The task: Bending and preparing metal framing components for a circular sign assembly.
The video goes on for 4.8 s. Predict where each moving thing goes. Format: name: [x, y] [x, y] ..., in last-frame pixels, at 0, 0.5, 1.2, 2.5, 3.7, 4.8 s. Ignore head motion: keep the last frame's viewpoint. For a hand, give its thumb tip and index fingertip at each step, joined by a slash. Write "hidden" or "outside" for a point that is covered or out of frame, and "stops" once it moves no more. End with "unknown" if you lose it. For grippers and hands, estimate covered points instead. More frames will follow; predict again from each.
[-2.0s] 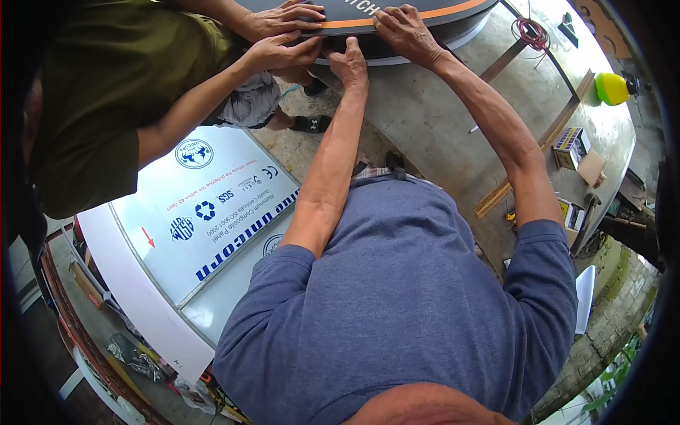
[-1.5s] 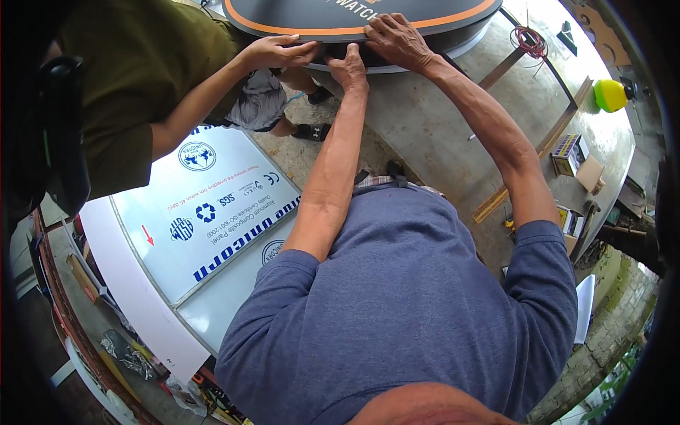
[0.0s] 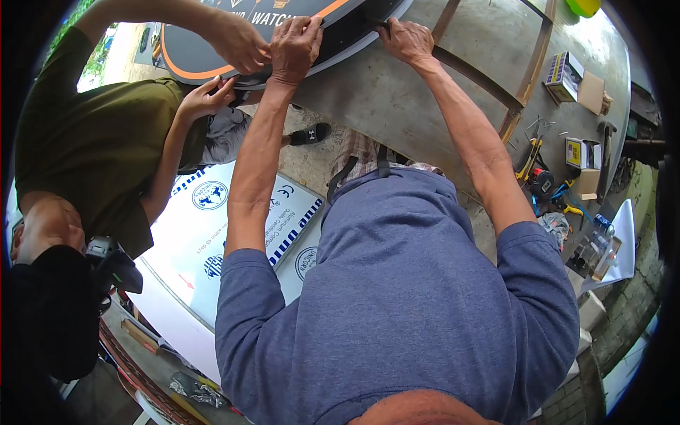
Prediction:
left hand: [322, 30]/[320, 18] [318, 29]/[319, 18] [333, 86]/[315, 70] [344, 68]/[312, 43] [327, 182]/[332, 176] [388, 199]/[385, 199]
right hand: [379, 28]/[392, 29] [376, 29]/[390, 29] [376, 28]/[390, 28] [379, 29]/[395, 31] [392, 188]/[394, 196] [467, 269]/[463, 269]

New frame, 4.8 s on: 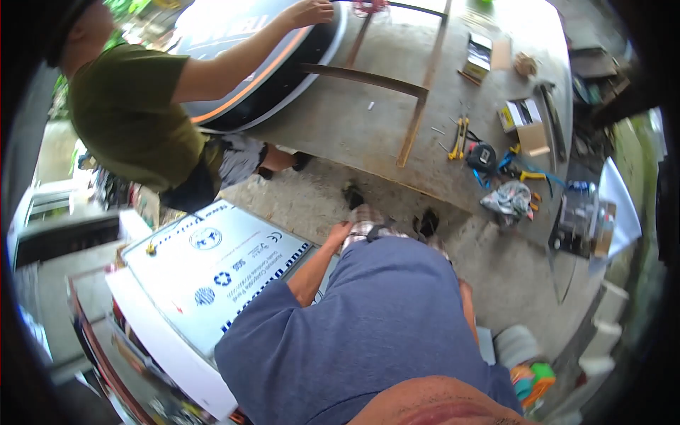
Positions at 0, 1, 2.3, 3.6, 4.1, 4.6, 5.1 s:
long curved aluminum strip: [552, 260] [552, 260] [562, 253] [620, 169] [626, 136] [638, 122] [615, 119]
left hand: [351, 222]/[351, 226] [426, 220]/[421, 226] [528, 197]/[526, 199] [563, 124]/[563, 126] [555, 100]/[557, 102] [560, 95]/[562, 95] [527, 129]/[533, 123]
right hand: [453, 276]/[449, 278] [496, 292]/[490, 289] [566, 278]/[564, 272] [642, 207]/[640, 199] [651, 166]/[647, 159] unknown

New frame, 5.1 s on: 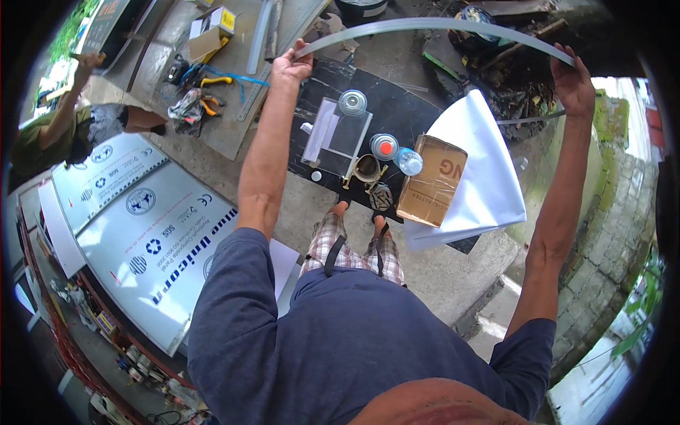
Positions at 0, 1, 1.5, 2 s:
long curved aluminum strip: [446, 23] [242, 70] [272, 35] outside
left hand: [284, 48]/[292, 41] [200, 139]/[204, 120] [255, 171]/[252, 171] [238, 165]/[238, 166]

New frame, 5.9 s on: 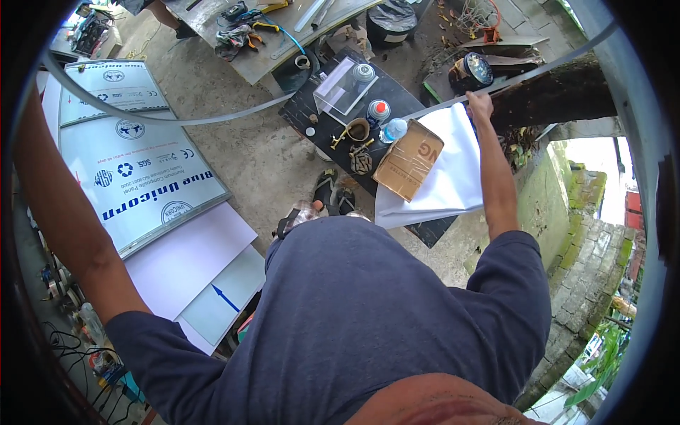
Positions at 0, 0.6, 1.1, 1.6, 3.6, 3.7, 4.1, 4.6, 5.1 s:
right hand: [469, 91]/[472, 99] [473, 99]/[478, 101] [506, 87]/[502, 83] [555, 71]/[549, 64] [395, 9]/[392, 4] [386, 14]/[384, 9] [301, 41]/[298, 39] [232, 94]/[234, 97] [231, 109]/[236, 109]

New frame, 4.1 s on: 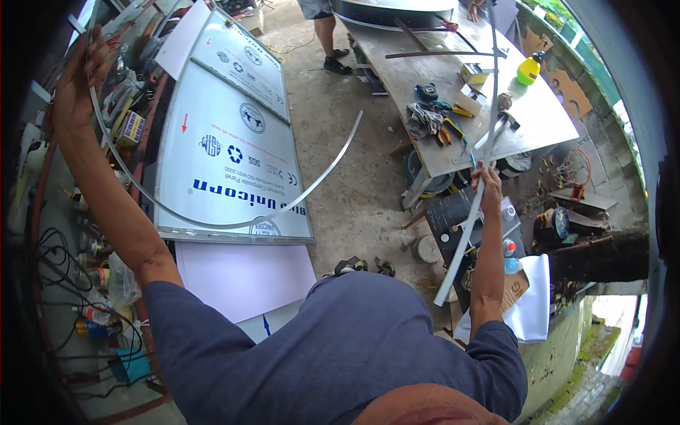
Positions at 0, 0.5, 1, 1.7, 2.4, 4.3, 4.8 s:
long curved aluminum strip: [96, 101] [57, 108] [156, 46] [345, 51] [349, 20] [365, 25] [370, 30]
right hand: [483, 167]/[478, 162] [397, 171]/[395, 174] [392, 184]/[391, 184] [333, 114]/[339, 103] [401, 97]/[406, 90] [392, 50]/[398, 52] [385, 49]/[395, 52]

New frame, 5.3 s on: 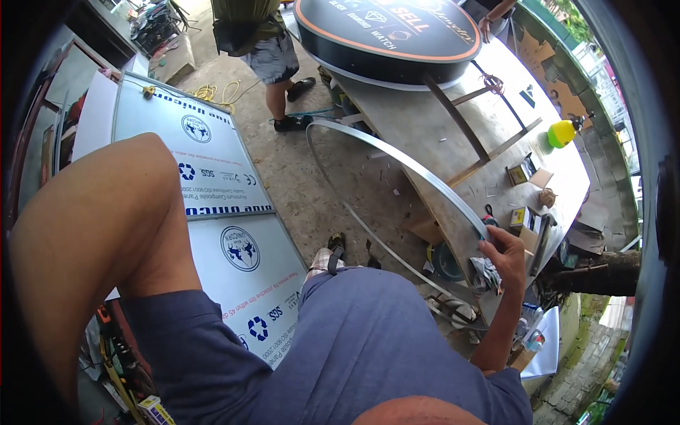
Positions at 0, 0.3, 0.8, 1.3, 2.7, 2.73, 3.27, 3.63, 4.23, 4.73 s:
long curved aluminum strip: [409, 161] [414, 163] [416, 204] [388, 245] [350, 256] [349, 256] [333, 252] [333, 253] [355, 251] [372, 242]
crumpled gray-white rag: [484, 273] [484, 273] [484, 273] [484, 273] [484, 273] [484, 273] [484, 273] [484, 273] [486, 268] [475, 233]
right hand: [479, 241]/[482, 227] [470, 236]/[476, 219] [462, 261]/[466, 242] [469, 270]/[464, 266] [474, 271]/[475, 281] [471, 272]/[473, 281] [467, 269]/[470, 281] [477, 247]/[483, 249] [488, 270]/[497, 266] [479, 243]/[479, 233]

